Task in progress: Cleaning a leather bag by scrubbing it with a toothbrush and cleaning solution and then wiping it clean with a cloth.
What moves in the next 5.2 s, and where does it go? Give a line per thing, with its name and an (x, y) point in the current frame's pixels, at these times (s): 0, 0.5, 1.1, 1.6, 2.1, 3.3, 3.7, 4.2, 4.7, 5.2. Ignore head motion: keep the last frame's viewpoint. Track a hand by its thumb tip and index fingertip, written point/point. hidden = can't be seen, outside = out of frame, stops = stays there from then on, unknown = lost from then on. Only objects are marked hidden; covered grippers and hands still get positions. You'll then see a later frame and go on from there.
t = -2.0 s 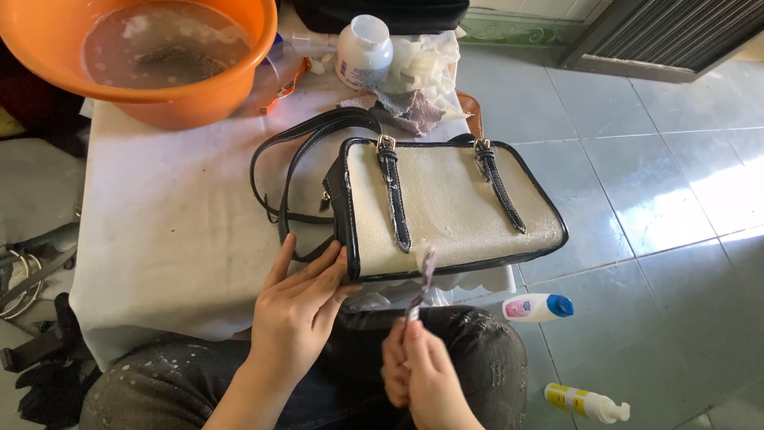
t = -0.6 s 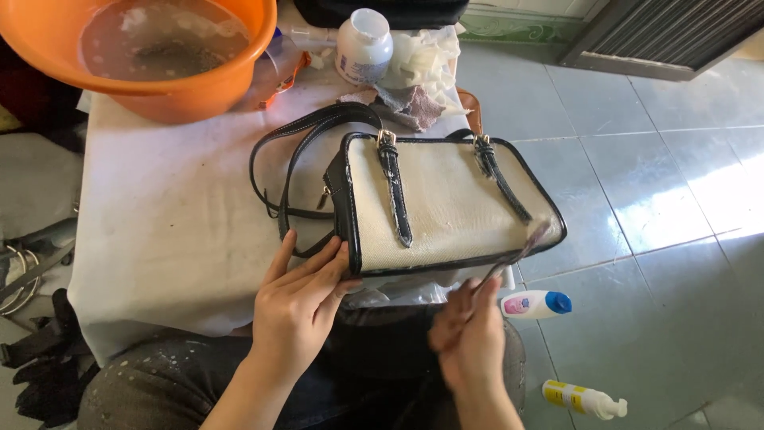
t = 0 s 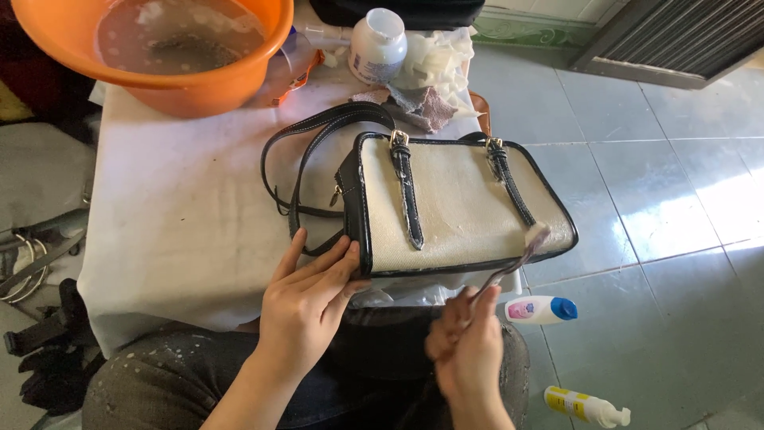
toothbrush: (495, 278) (452, 290) (461, 285) (475, 286) (530, 270) (565, 298) (521, 284) (425, 313) (421, 301) (516, 278)
right hand: (491, 291)/(459, 321) (455, 301)/(434, 332) (466, 296)/(451, 336) (496, 292)/(471, 325) (525, 282)/(500, 318) (559, 309)/(521, 341) (476, 311)/(472, 339) (437, 323)/(433, 365) (448, 311)/(416, 349) (512, 313)/(505, 275)

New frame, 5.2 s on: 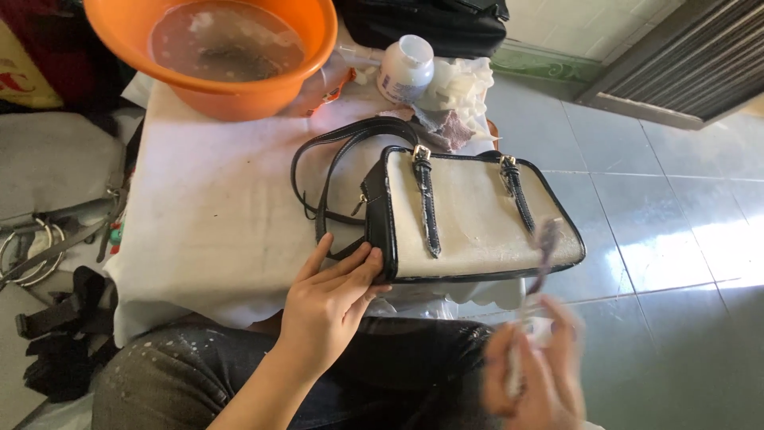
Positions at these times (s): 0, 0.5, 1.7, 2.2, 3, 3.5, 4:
toothbrush: (530, 299) (551, 294) (454, 380) hidden hidden (501, 315) (551, 311)
left hand: (380, 285)/(379, 261) (380, 283)/(380, 258) (363, 273)/(362, 255) unknown
right hand: (525, 331)/(519, 295) (575, 334)/(575, 309) (477, 397)/(461, 373) unknown

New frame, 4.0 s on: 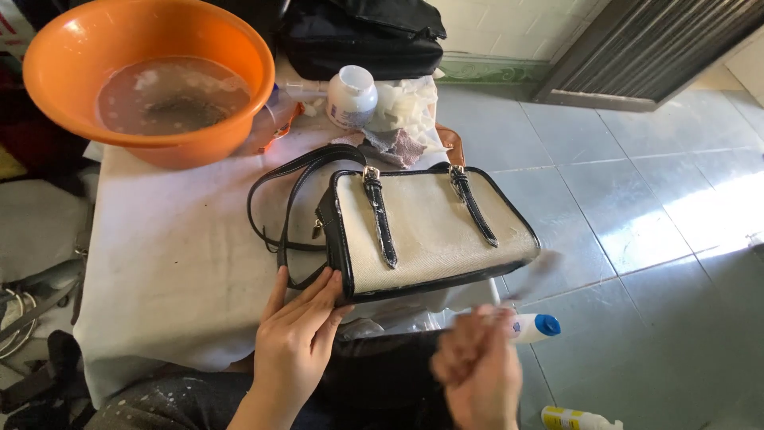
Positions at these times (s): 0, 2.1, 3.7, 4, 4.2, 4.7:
toothbrush: (513, 299) hidden hidden hidden hidden (455, 320)
left hand: (345, 310)/(342, 286) (351, 311)/(344, 286) (353, 312)/(345, 290) (353, 314)/(345, 290) (354, 314)/(345, 290) (361, 316)/(352, 290)

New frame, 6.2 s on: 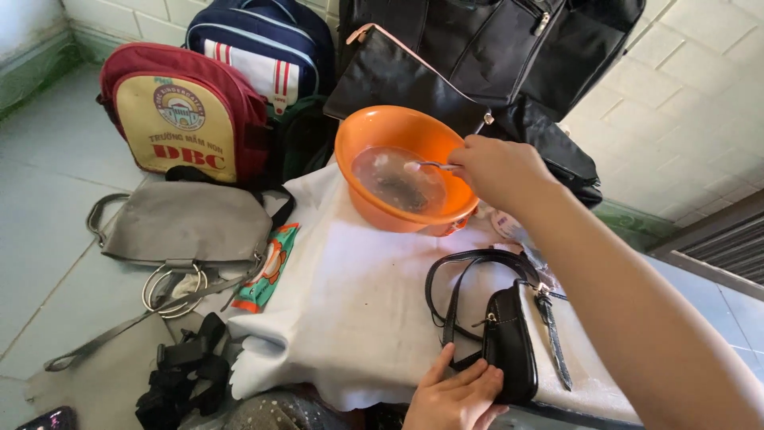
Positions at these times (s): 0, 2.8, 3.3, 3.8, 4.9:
toothbrush: (444, 166) hidden hidden (461, 168) (468, 172)
right hand: (462, 173)/(463, 167) (387, 171)/(381, 173) (375, 163)/(387, 178) (395, 173)/(387, 174) (397, 155)/(398, 174)

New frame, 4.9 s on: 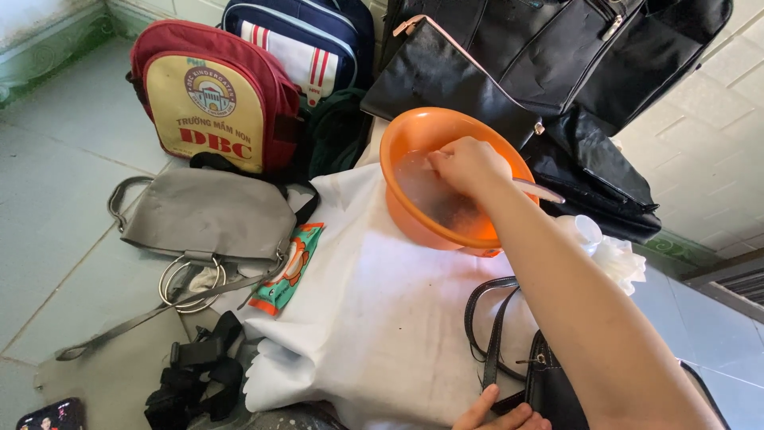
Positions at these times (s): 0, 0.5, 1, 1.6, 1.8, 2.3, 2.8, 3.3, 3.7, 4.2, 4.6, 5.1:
toothbrush: (516, 185) (485, 198) (459, 209) (462, 190) (462, 184) (532, 204) (572, 213) (616, 268) (549, 268) stops
small wet grey cloth: (449, 209) (449, 209) (449, 209) (449, 209) (449, 209) (449, 209) (449, 209) (449, 209) (449, 209) (449, 205) (463, 189) (485, 178)
left hand: (534, 427)/(545, 416) (535, 429)/(545, 417) (530, 424)/(542, 415) (531, 422)/(542, 415) (533, 424)/(543, 417) outside/(546, 424) outside/(546, 424) outside/(546, 427) outside/(548, 423) outside/(541, 428) outside outside
right hand: (438, 161)/(437, 182) (437, 174)/(437, 163) (445, 158)/(445, 156) (455, 207)/(441, 184) (479, 195)/(462, 177) (543, 194)/(535, 190) (561, 202)/(551, 198) (592, 256)/(585, 250) (591, 251)/(592, 240) (440, 167)/(443, 182) (475, 171)/(467, 174) (465, 182)/(468, 171)

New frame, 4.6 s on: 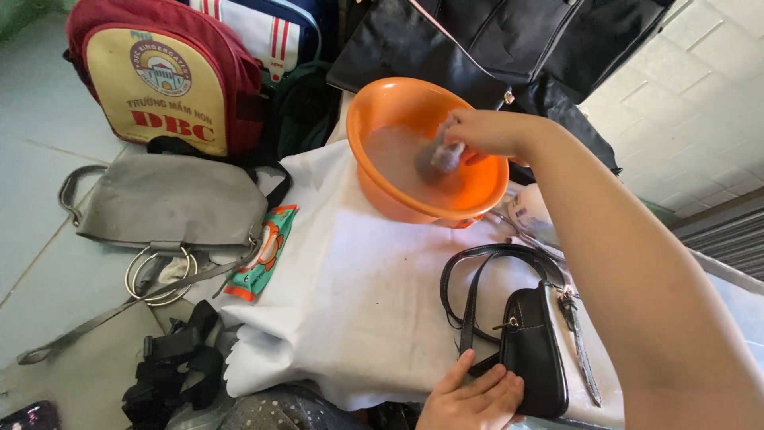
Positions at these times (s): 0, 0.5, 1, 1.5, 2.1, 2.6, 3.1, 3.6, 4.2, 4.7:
small wet grey cloth: (439, 153) (455, 132) (453, 145) (449, 131) (447, 130) hidden hidden hidden (426, 137) (421, 122)
right hand: (451, 141)/(443, 145) (441, 152)/(444, 141) (443, 145)/(439, 144) (442, 131)/(442, 129) (431, 135)/(441, 135) (432, 134)/(435, 140) (451, 102)/(457, 96) (468, 52)/(460, 65) (428, 161)/(412, 118) (432, 123)/(434, 121)

